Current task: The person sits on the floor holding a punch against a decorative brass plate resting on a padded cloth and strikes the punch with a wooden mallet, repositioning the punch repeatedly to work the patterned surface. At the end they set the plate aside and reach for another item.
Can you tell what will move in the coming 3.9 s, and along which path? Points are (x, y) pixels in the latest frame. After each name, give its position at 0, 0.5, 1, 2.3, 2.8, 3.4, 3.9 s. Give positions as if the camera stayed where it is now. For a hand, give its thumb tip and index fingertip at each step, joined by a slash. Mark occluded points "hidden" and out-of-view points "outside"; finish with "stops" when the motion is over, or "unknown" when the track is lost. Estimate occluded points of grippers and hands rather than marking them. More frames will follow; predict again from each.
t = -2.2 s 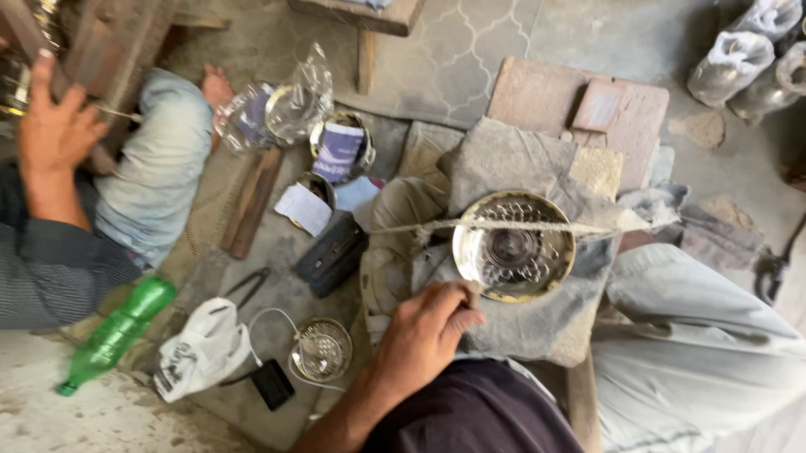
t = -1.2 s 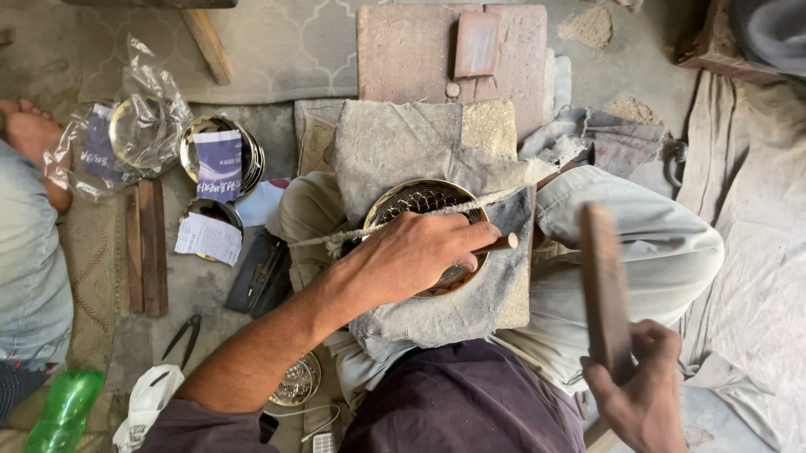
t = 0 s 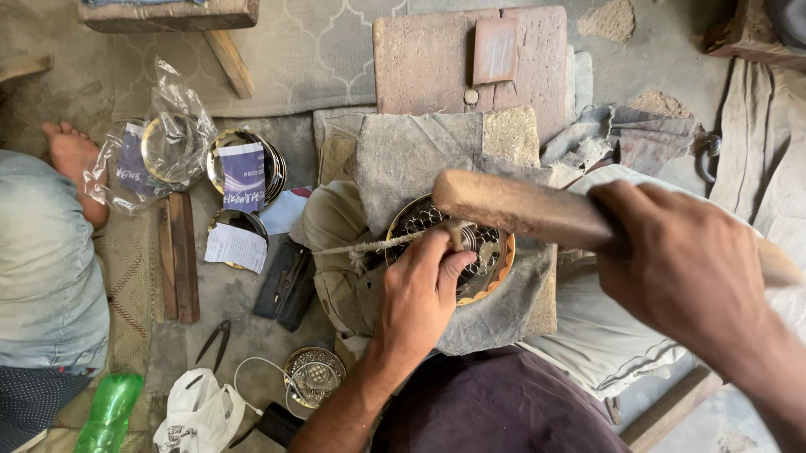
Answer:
small metal punch: (456, 237) (453, 237) (508, 258) (479, 242) (454, 241) (502, 252) (524, 261)
flat wooden mallet: (604, 226) (557, 179) (624, 273) (634, 259) (564, 159) (659, 243) (671, 312)
left hand: (472, 250)/(458, 239) (477, 254)/(458, 248) (490, 275)/(506, 247) (490, 256)/(485, 234) (476, 255)/(460, 249) (499, 274)/(505, 245) (508, 281)/(522, 253)
right hand: (619, 240)/(616, 211) (628, 192)/(602, 161) (654, 299)/(659, 266) (645, 288)/(660, 264) (614, 201)/(601, 154) (676, 299)/(664, 255) (654, 350)/(680, 334)

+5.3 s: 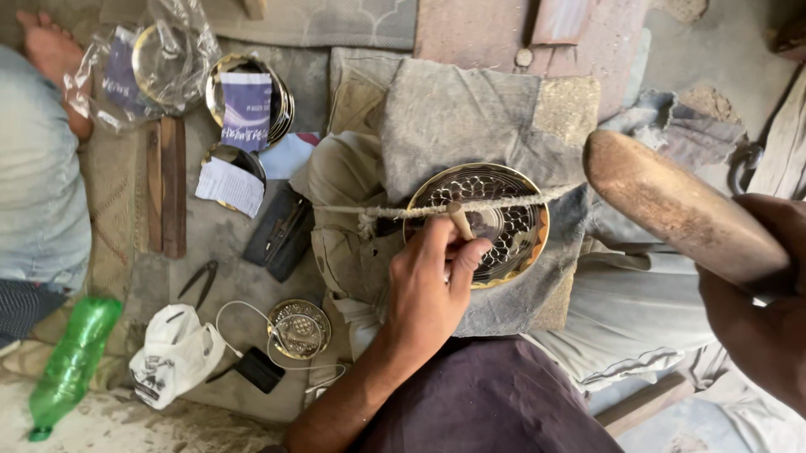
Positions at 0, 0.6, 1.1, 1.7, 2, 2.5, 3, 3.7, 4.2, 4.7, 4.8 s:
small metal punch: (461, 223) (477, 225) (509, 230) (541, 262) (458, 225) (453, 231) (451, 236) (536, 244) (551, 280) (521, 235) (506, 233)
flat wooden mallet: (705, 224) (610, 150) (664, 205) (668, 283) (745, 233) (560, 151) (560, 181) (671, 262) (678, 326) (695, 328) (705, 311)
left hand: (490, 241)/(471, 232) (498, 247)/(479, 233) (511, 255)/(508, 221) (513, 272)/(525, 253) (481, 242)/(460, 229) (474, 247)/(454, 250) (475, 248)/(453, 250) (508, 263)/(520, 243) (513, 278)/(536, 266) (513, 260)/(514, 231) (510, 265)/(499, 233)
right hand: (705, 258)/(726, 215) (695, 174)/(664, 120) (719, 230)/(702, 186) (684, 308)/(709, 290) (705, 275)/(726, 253) (640, 165)/(606, 125) (640, 159)/(595, 113) (702, 300)/(695, 259) (632, 353)/(674, 335) (628, 342)/(673, 333) (642, 337)/(692, 322)

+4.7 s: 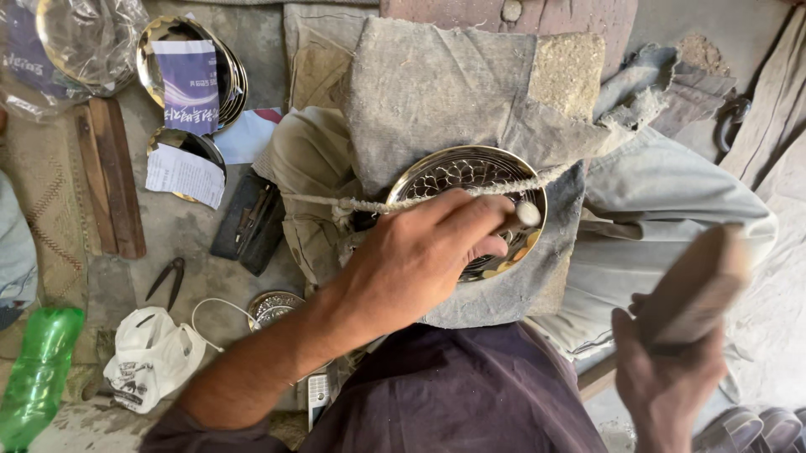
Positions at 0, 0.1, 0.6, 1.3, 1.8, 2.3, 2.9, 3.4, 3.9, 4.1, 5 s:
patterned brass plate: (467, 211) (467, 211) (467, 211) (467, 211) (467, 211) (467, 227) (445, 239) (438, 250) (451, 261) (521, 307) (465, 215)
small metal punch: (516, 219) (499, 217) (502, 214) (460, 217) (322, 214) (387, 210) (373, 241) (393, 276) (416, 314) (427, 334) (306, 175)
flat wooden mallet: (690, 296) (702, 279) (657, 187) (605, 173) (804, 307) (789, 137) outside (689, 142) (748, 162) outside (547, 185)
frayed rope strap: (453, 195) (453, 195) (453, 195) (453, 195) (453, 195) (453, 195) (453, 195) (453, 195) (453, 195) (453, 195) (416, 116)
left hand: (509, 247)/(509, 214) (505, 251)/(491, 217) (497, 246)/(489, 218) (484, 236)/(458, 235) (345, 228)/(344, 223) (401, 222)/(382, 178) (390, 250)/(368, 207) (383, 239)/(375, 203) (371, 248)/(361, 219) (417, 296)/(414, 281) (323, 176)/(309, 167)
right hand: (622, 314)/(667, 302) (638, 308)/(687, 290) (725, 210)/(709, 172) (699, 165)/(667, 102) (765, 243)/outside (614, 156)/(695, 100) (633, 195)/(717, 137) (513, 177)/(599, 123) (562, 196)/(613, 169) (792, 353)/outside (510, 246)/(566, 207)

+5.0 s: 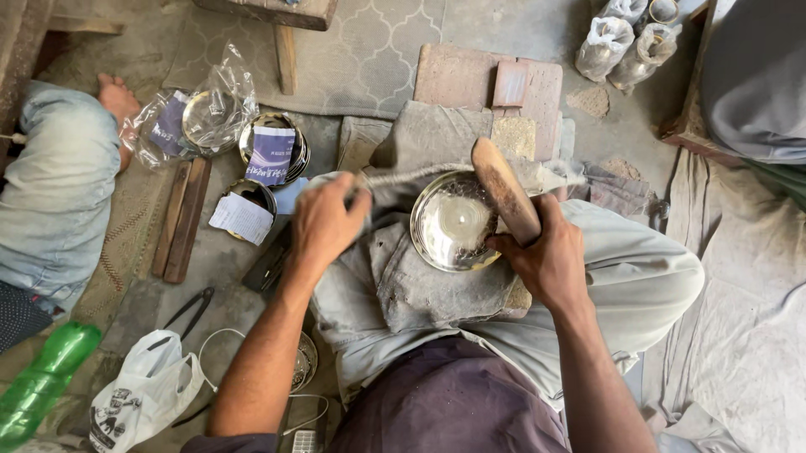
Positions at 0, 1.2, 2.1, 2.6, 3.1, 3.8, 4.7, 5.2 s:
patterned brass plate: (458, 221) (460, 212) (464, 208) stops
small metal punch: (354, 191) (419, 222) (406, 202) (388, 224) (443, 205) (447, 212) stops
flat wooden mallet: (510, 198) (511, 207) (513, 183) (606, 249) (630, 244) (517, 144) (523, 176) (523, 160)
frayed rope strap: (428, 171) (451, 208) (449, 194) stops
left hand: (366, 191)/(357, 188) (424, 239)/(418, 210) (418, 201)/(408, 189) (413, 232)/(398, 226) (462, 214)/(449, 208) (467, 220)/(451, 219) (464, 223)/(447, 216) (463, 221)/(447, 213)
right hand: (489, 240)/(524, 214) (500, 238)/(519, 208) (497, 214)/(515, 171) (567, 267)/(598, 249) (594, 259)/(630, 246) (561, 163)/(547, 117) (568, 178)/(540, 137) (572, 177)/(545, 142)

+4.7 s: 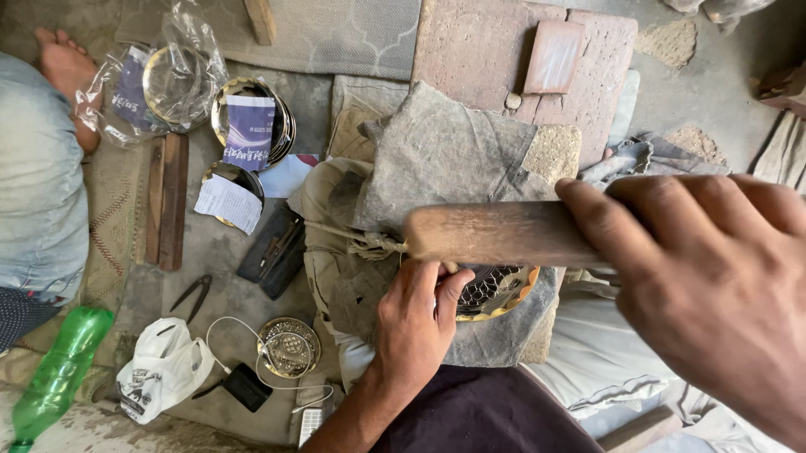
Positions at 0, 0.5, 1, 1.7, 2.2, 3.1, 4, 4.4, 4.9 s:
flat wooden mallet: (554, 234) (558, 207) (553, 228) (548, 199) (550, 229) (581, 210) (592, 234) (623, 249) (627, 194)
right hand: (621, 247)/(588, 180) (628, 244)/(595, 186) (636, 234)/(603, 175) (624, 241)/(605, 174) (626, 226)/(624, 176) (635, 246)/(625, 196) (629, 254)/(620, 199) (646, 280)/(650, 210) (639, 268)/(651, 193)

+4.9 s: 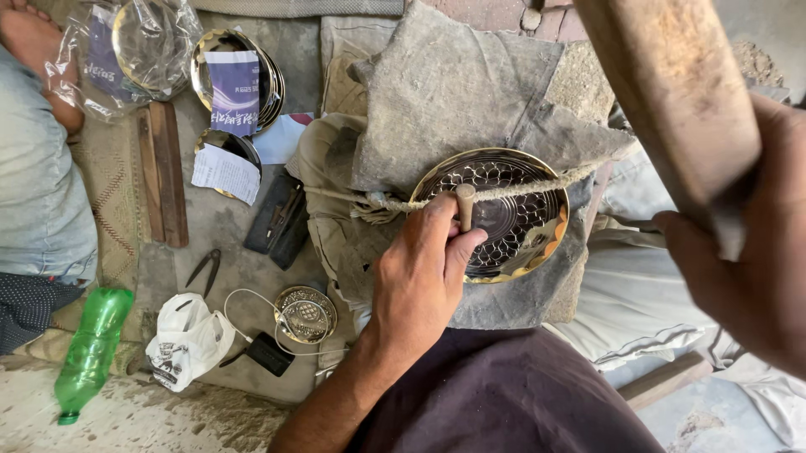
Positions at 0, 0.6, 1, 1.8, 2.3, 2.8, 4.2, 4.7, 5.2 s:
small metal punch: (466, 209) (469, 207) (470, 213) (472, 212) (475, 218) (484, 223) hidden (446, 232) (467, 217)
flat wooden mallet: (680, 113) (736, 100) (609, 154) (660, 136) (618, 177) (620, 222) (764, 178) (774, 171) (721, 165)
left hand: (485, 234)/(463, 202) (485, 238)/(463, 198) (486, 238)/(464, 198) (486, 242)/(466, 198) (484, 245)/(468, 203) (483, 249)/(474, 215) unknown
right hand: (691, 205)/(713, 109) (702, 158)/(675, 111) (717, 155)/(687, 123) (701, 174)/(682, 146) (723, 228)/(684, 157) (724, 250)/(698, 188) (709, 265)/(729, 241) (724, 269)/(747, 250) (707, 243)/(756, 174)

